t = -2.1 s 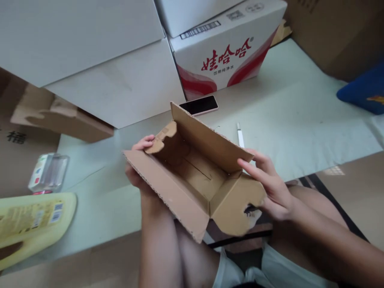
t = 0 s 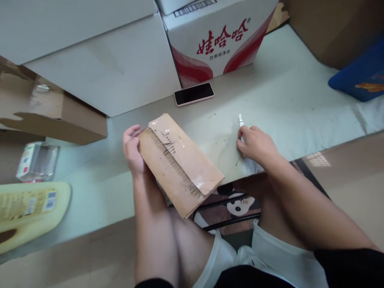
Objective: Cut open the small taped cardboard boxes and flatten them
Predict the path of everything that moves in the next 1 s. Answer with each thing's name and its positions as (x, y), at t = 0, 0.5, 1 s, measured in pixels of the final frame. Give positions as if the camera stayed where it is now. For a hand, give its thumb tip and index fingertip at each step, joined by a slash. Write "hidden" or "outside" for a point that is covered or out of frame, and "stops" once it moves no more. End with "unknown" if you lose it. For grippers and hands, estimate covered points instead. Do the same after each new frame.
white utility knife: (242, 130) (299, 199) (258, 208)
small brown cardboard box: (179, 164) (190, 157) (191, 157)
left hand: (136, 136)/(138, 129) (147, 138)/(148, 133) (149, 136)/(150, 133)
right hand: (239, 140)/(237, 136) (287, 192)/(264, 186) (227, 193)/(218, 184)

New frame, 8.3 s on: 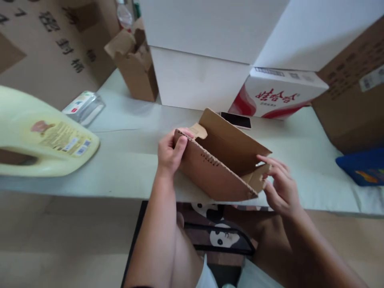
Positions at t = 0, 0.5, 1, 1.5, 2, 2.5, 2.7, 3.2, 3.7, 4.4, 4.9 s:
white utility knife: (256, 175) (256, 175) (256, 175) (256, 175) (257, 167) (278, 153) (293, 151) (323, 184) (306, 193) (336, 196) (265, 163)
small brown cardboard box: (222, 158) (226, 165) (217, 140) (244, 151) (210, 164) (225, 151) (227, 153) (227, 155) (227, 154) (225, 153) (212, 116)
left hand: (180, 138)/(191, 135) (203, 139)/(210, 130) (185, 131)/(186, 127) (212, 140)/(206, 143) (199, 134)/(197, 128) (200, 133)/(200, 129) (207, 135)/(203, 128) (211, 132)/(203, 134) (211, 132)/(203, 133) (210, 130)/(200, 132) (183, 130)/(188, 129)
right hand: (257, 178)/(256, 177) (265, 182)/(253, 169) (259, 176)/(243, 155) (273, 177)/(262, 169) (257, 169)/(260, 160) (277, 162)/(279, 151) (296, 169)/(292, 157) (329, 183)/(321, 181) (296, 185)/(291, 190) (322, 182)/(320, 189) (251, 172)/(251, 157)

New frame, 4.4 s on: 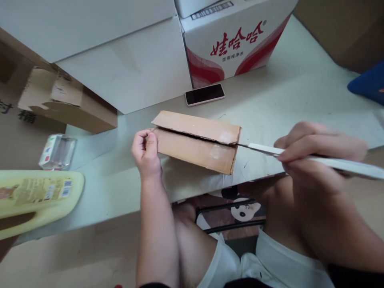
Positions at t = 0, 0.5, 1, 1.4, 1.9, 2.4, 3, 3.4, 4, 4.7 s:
white utility knife: (312, 160) (245, 134) stops
small brown cardboard box: (197, 142) (173, 105) (196, 124) (203, 128) (207, 132) (201, 156) (207, 157) (201, 136) outside hidden
left hand: (150, 133)/(150, 136) (140, 138)/(146, 134) (143, 133)/(159, 125) (154, 140)/(167, 128) (158, 142)/(157, 141) (156, 139)/(171, 142) (156, 139)/(173, 143) (153, 137)/(159, 132) (182, 140)/(189, 144) (135, 147)/(142, 151)
right hand: (284, 151)/(282, 162) (227, 153)/(225, 134) (243, 153)/(234, 121) (219, 158)/(222, 149) (241, 134)/(239, 139) (245, 146)/(237, 146) (240, 133)/(246, 117) (285, 161)/(270, 153) outside (140, 126)/(133, 120)

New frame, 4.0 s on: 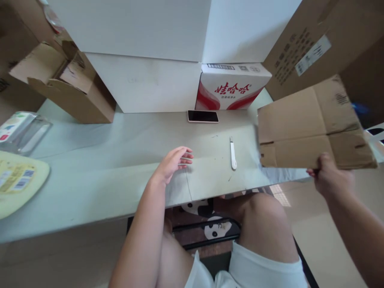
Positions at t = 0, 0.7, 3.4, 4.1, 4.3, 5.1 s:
white utility knife: (233, 154) (233, 154) (233, 154) (233, 147) (228, 157) (230, 157)
small brown cardboard box: (69, 86) (69, 86) (182, 126) (178, 124) (179, 123) (211, 132)
left hand: (186, 148)/(191, 153) (146, 145)/(151, 150) (151, 139)/(168, 137) (156, 137)/(166, 134) (158, 137)/(166, 132) (198, 153)/(194, 135)
right hand: (316, 152)/(319, 154) (151, 128)/(144, 121) (219, 161)/(214, 146) (237, 160)/(230, 150) (232, 166)/(221, 156) (231, 164)/(220, 152)

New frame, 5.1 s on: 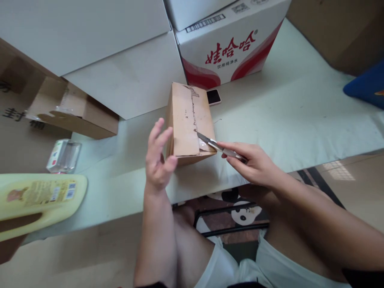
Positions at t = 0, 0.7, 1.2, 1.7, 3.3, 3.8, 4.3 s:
white utility knife: (223, 150) (223, 156) (236, 135) (237, 140) stops
small brown cardboard box: (191, 124) (200, 122) (181, 122) (186, 128) (190, 157) (184, 145) hidden
left hand: (177, 155)/(172, 133) (202, 155)/(192, 148) (170, 144)/(162, 137) (156, 143)/(152, 143) (143, 145)/(155, 142) (128, 144)/(141, 135) (124, 148)/(136, 143)
right hand: (229, 157)/(214, 144) (232, 166)/(214, 154) (242, 143)/(234, 133) (214, 163)/(208, 146) (233, 138)/(234, 142) (226, 154)/(227, 154) unknown

